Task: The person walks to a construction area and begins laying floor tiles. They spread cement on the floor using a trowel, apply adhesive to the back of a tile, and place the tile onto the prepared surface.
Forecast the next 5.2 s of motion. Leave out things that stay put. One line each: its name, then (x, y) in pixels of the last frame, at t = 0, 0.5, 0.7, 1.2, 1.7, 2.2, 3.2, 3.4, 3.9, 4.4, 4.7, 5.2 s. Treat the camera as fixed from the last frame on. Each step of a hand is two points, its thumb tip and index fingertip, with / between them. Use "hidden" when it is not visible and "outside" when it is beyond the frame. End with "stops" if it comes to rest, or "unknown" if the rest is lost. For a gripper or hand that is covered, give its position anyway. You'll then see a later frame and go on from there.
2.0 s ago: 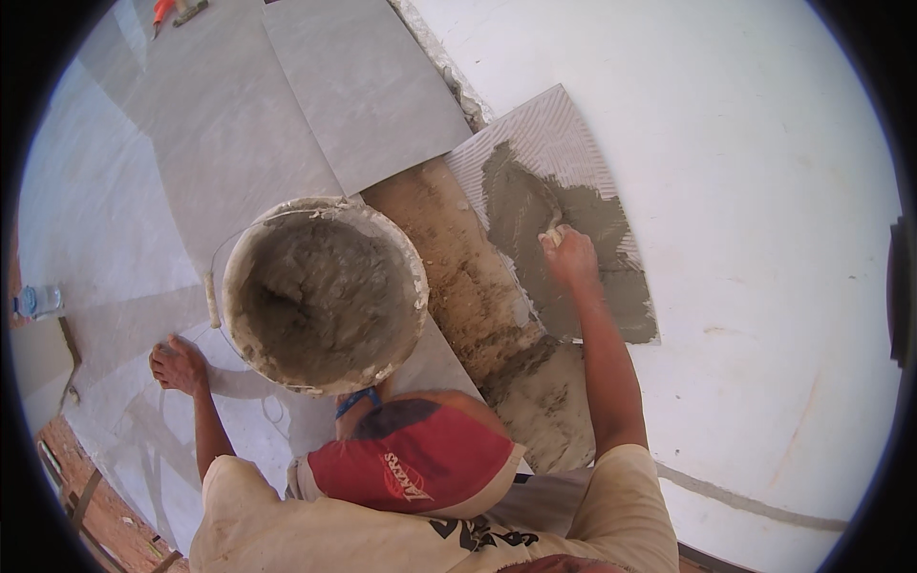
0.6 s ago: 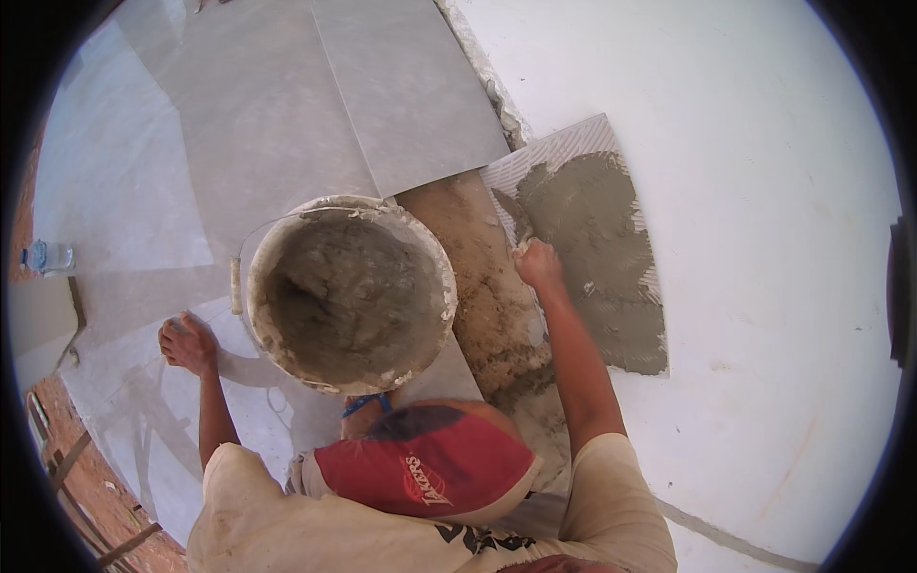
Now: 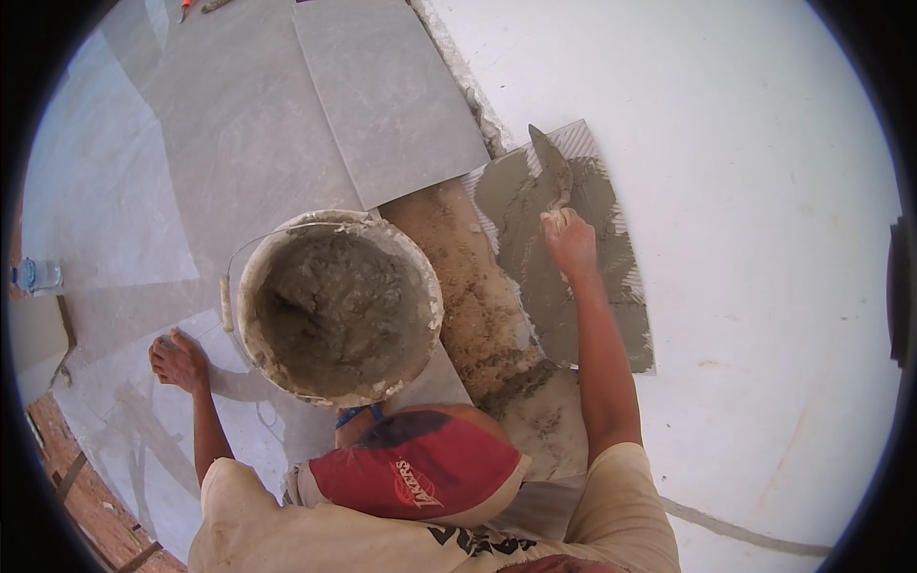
wooden-handled trowel: (555, 183) (580, 179) (608, 179) (603, 195) (523, 254) (504, 227) (512, 262) (548, 245) (607, 283) (539, 323) (546, 320) (574, 334)
left hand: (173, 332)/(156, 340) (172, 334)/(155, 342) (174, 330)/(156, 338) (172, 332)/(154, 340) (172, 332)/(154, 340) (172, 331)/(155, 340) (170, 332)/(153, 340) (170, 331)/(153, 340) (170, 328)/(152, 338) (169, 327)/(152, 336) (169, 326)/(153, 336) (169, 303)/(155, 310)
right hand: (545, 218)/(560, 218) (577, 205)/(590, 213) (594, 209)/(603, 217) (592, 226)/(607, 223) (519, 280)/(534, 273) (501, 250)/(519, 246) (508, 279)/(523, 275) (542, 268)/(557, 265) (602, 297)/(618, 294) (537, 344)/(551, 334) (547, 340)/(561, 333) (577, 355)/(585, 346)

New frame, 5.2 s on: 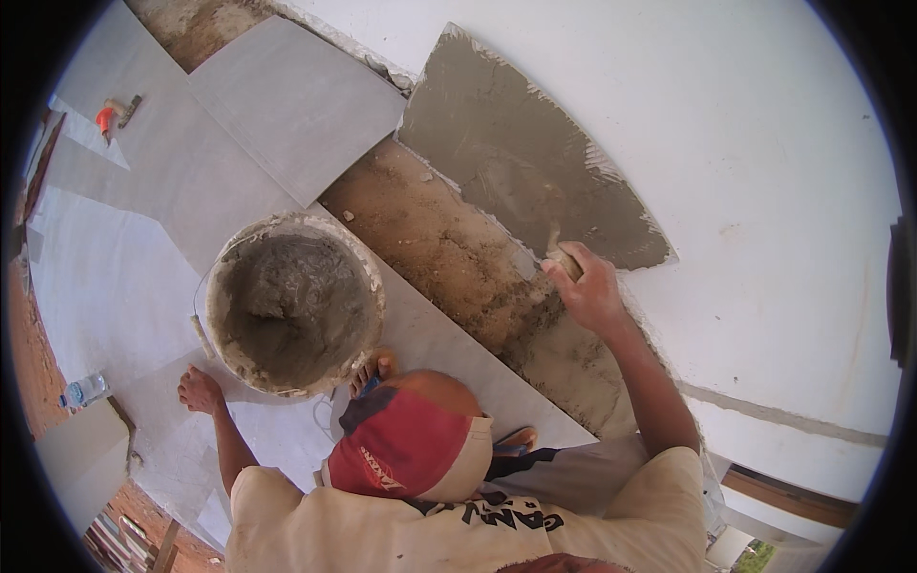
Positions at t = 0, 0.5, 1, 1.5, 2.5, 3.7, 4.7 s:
wooden-handled trowel: (552, 241) (318, 318) (306, 319) (306, 319) (306, 319) hidden hidden
large gray floor tile: (516, 158) (516, 158) (516, 158) (511, 170) (474, 263) (591, 367) (587, 367)
left hand: (191, 365)/(185, 375) (181, 122)/(182, 132) (389, 30)/(389, 44) (395, 40)/(402, 58) (355, 136)/(330, 138) (564, 302)/(552, 300) (557, 314)/(546, 307)
right hand: (549, 264)/(563, 249) (398, 326)/(397, 299) (638, 272)/(632, 271) (633, 273)/(627, 274) (594, 338)/(586, 338) (636, 438)/(634, 435) (632, 426)/(634, 422)

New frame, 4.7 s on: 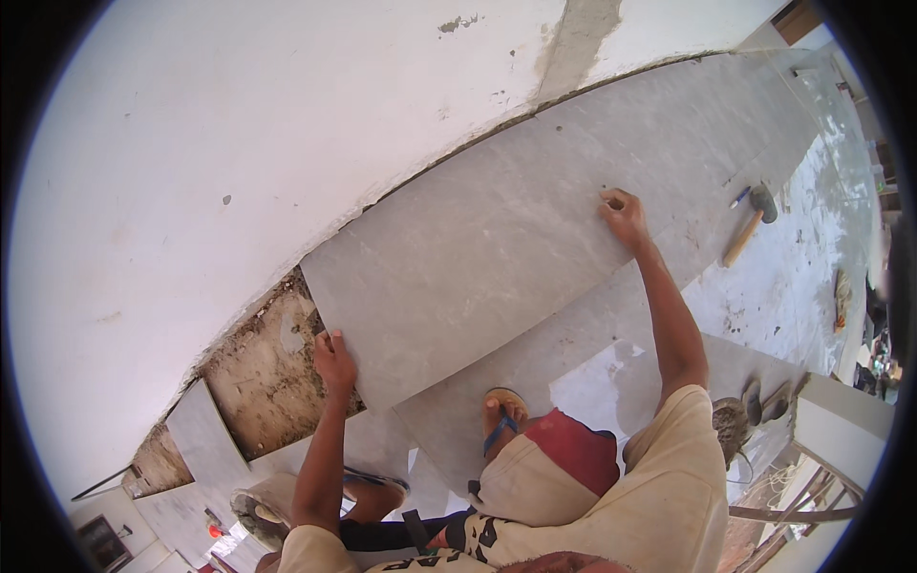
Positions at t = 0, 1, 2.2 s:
right hand: (602, 207)/(603, 196) (607, 212)/(603, 210) (620, 258)/(618, 258)

